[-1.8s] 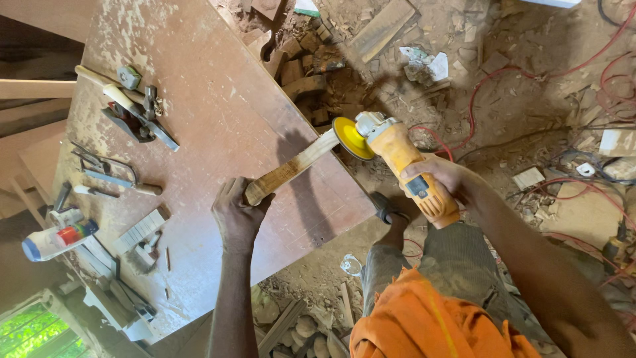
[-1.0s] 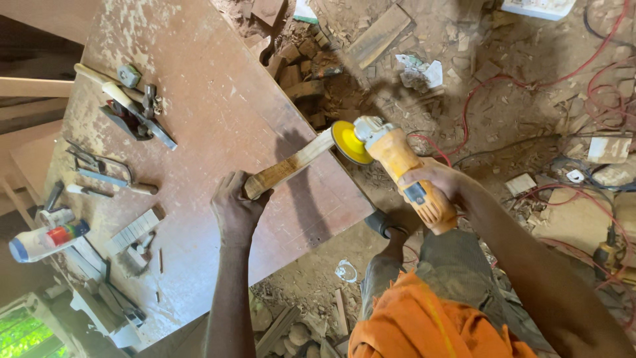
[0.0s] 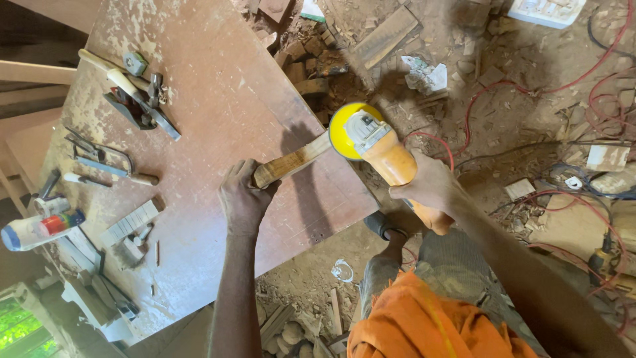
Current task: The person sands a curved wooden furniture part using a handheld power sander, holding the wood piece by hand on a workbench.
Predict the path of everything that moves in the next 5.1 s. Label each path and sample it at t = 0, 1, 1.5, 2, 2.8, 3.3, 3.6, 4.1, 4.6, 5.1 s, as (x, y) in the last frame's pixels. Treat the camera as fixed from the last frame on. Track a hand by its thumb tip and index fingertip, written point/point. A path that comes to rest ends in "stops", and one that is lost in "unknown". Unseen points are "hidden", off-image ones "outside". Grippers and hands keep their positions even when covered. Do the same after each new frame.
orange power sander with yellow disc: (391, 163) (485, 190) (544, 236) (530, 285) (514, 259) (471, 213) (444, 191) (407, 193) (394, 188) (402, 186)
curved wooden furniture part: (296, 160) (285, 189) (325, 199) (310, 229) (316, 186) (354, 175) (356, 178) (358, 176) (366, 164) (362, 167)
left hand: (278, 178)/(261, 172) (274, 229)/(256, 227) (325, 236)/(301, 213) (314, 206)/(317, 171) (292, 203)/(279, 192) (328, 201)/(311, 182) (329, 198)/(310, 190) (338, 192)/(320, 185) (332, 191)/(325, 187) (331, 190)/(325, 186)
right hand: (392, 193)/(404, 161) (486, 210)/(481, 216) (529, 256)/(518, 245) (510, 302)/(494, 290) (494, 279)/(495, 265) (453, 242)/(461, 226) (439, 229)/(452, 200) (409, 223)/(417, 180) (396, 223)/(407, 186) (405, 222)/(421, 180)

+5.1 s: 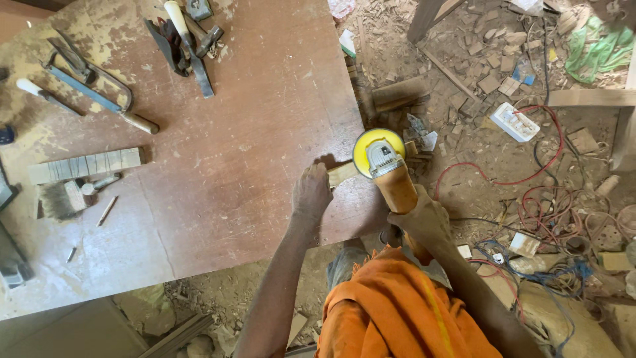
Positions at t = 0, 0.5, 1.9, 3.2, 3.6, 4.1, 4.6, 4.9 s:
orange power sander with yellow disc: (396, 189) (436, 179) (391, 185) (386, 190) (404, 196) (397, 197) (437, 190) (401, 195)
left hand: (325, 180)/(323, 174) (326, 182)/(322, 175) (325, 177)/(320, 170) (338, 180)/(318, 175) stops
right hand: (390, 218)/(410, 189) (420, 208)/(446, 190) (384, 215)/(403, 189) (382, 220)/(396, 193) (397, 227)/(416, 198) (391, 227)/(408, 198) (424, 221)/(443, 201) (395, 227)/(413, 200)

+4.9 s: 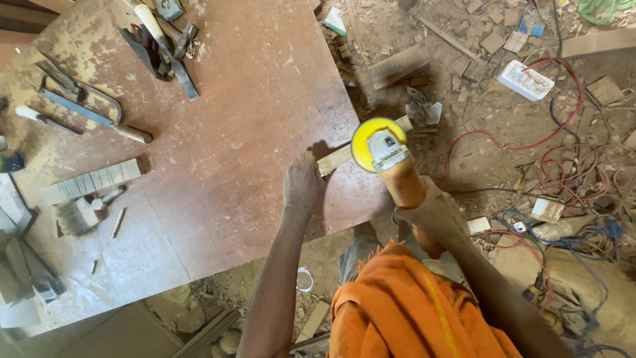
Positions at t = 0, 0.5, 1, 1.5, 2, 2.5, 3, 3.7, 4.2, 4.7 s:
left hand: (337, 170)/(313, 167) (332, 170)/(315, 165) (331, 170)/(313, 165) (331, 170)/(314, 165) (328, 171)/(314, 167) (325, 173)/(314, 169) (318, 170)/(315, 169) (319, 173)/(315, 171) (322, 172)/(314, 171) (315, 170)/(313, 171)
right hand: (397, 214)/(415, 184) (390, 216)/(405, 186) (402, 211)/(425, 183) (387, 210)/(403, 179) (387, 212)/(404, 179) (394, 208)/(414, 177) (388, 208)/(408, 177) (403, 205)/(424, 179) (388, 216)/(403, 184) (399, 210)/(421, 178)

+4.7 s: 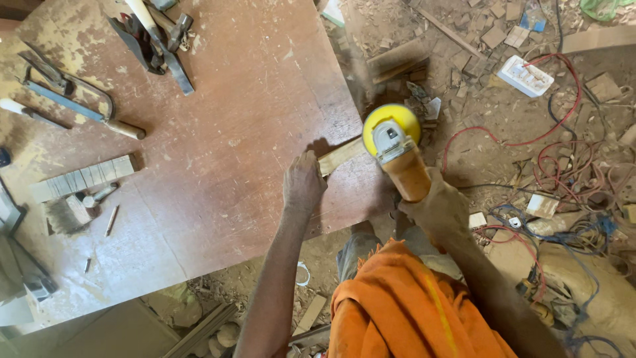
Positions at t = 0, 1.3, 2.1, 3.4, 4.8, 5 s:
orange power sander with yellow disc: (407, 172) (448, 161) (398, 182) (402, 176) (413, 168) (435, 161)
left hand: (315, 165)/(313, 167) (319, 166)/(313, 167) (334, 169)/(312, 168) (332, 168)/(313, 164) (329, 172)/(310, 169) (325, 171)/(311, 167)
right hand: (401, 207)/(423, 175) (435, 192)/(463, 168) (396, 215)/(413, 182) (401, 209)/(418, 178) (409, 201)/(429, 172) (427, 194)/(448, 166)

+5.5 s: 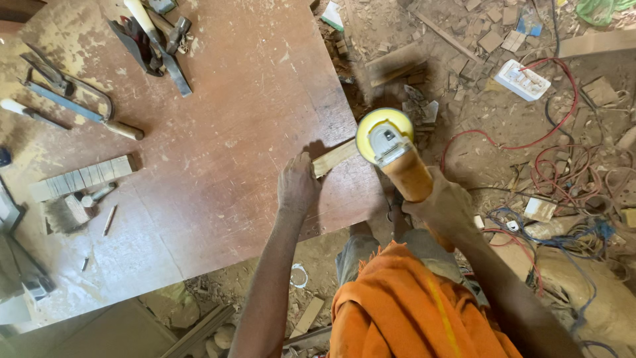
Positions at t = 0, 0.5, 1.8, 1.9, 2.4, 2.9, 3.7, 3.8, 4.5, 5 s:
orange power sander with yellow disc: (406, 173) (435, 169) (439, 167) (448, 162) (450, 170) (439, 177) (422, 176) (421, 178) (466, 206) (495, 235)
curved wooden furniture part: (356, 147) (357, 147) (354, 145) (355, 143) (357, 145) (356, 146) (353, 146) (352, 146) (360, 144) (359, 128)
left hand: (329, 172)/(310, 168) (329, 172)/(310, 166) (330, 168)/(308, 165) (331, 169)/(308, 165) (330, 168)/(308, 166) (310, 166)/(305, 162) (311, 166)/(303, 166) (309, 166)/(303, 166) (333, 177)/(308, 166) (348, 156)/(325, 130)
right hand: (405, 206)/(422, 173) (430, 201)/(450, 173) (434, 199)/(451, 172) (441, 194)/(458, 169) (443, 199)/(449, 178) (434, 206)/(442, 181) (419, 207)/(432, 179) (419, 210)/(432, 182) (457, 236)/(470, 208) (480, 259)/(496, 241)

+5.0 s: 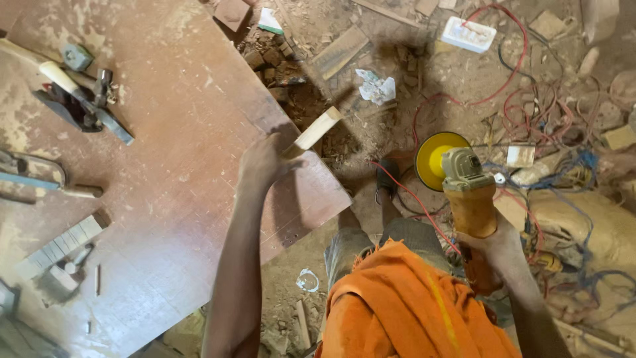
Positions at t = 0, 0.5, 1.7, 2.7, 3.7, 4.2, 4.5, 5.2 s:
orange power sander with yellow disc: (470, 207) (431, 185) (326, 180) (391, 143) (397, 180) (387, 168) (401, 177) (409, 173)
curved wooden furniture part: (310, 136) (302, 152) (300, 159) stops
left hand: (304, 166)/(280, 146) (272, 196)/(253, 175) (257, 190)/(256, 186) (259, 191)/(254, 183) (264, 191)/(254, 187) stops
right hand: (460, 234)/(474, 212) (426, 219)/(440, 185) (329, 209)/(337, 176) (388, 174)/(399, 149) (395, 206)/(395, 188) (388, 191)/(388, 180) (401, 202)/(399, 192) (413, 191)/(407, 190)

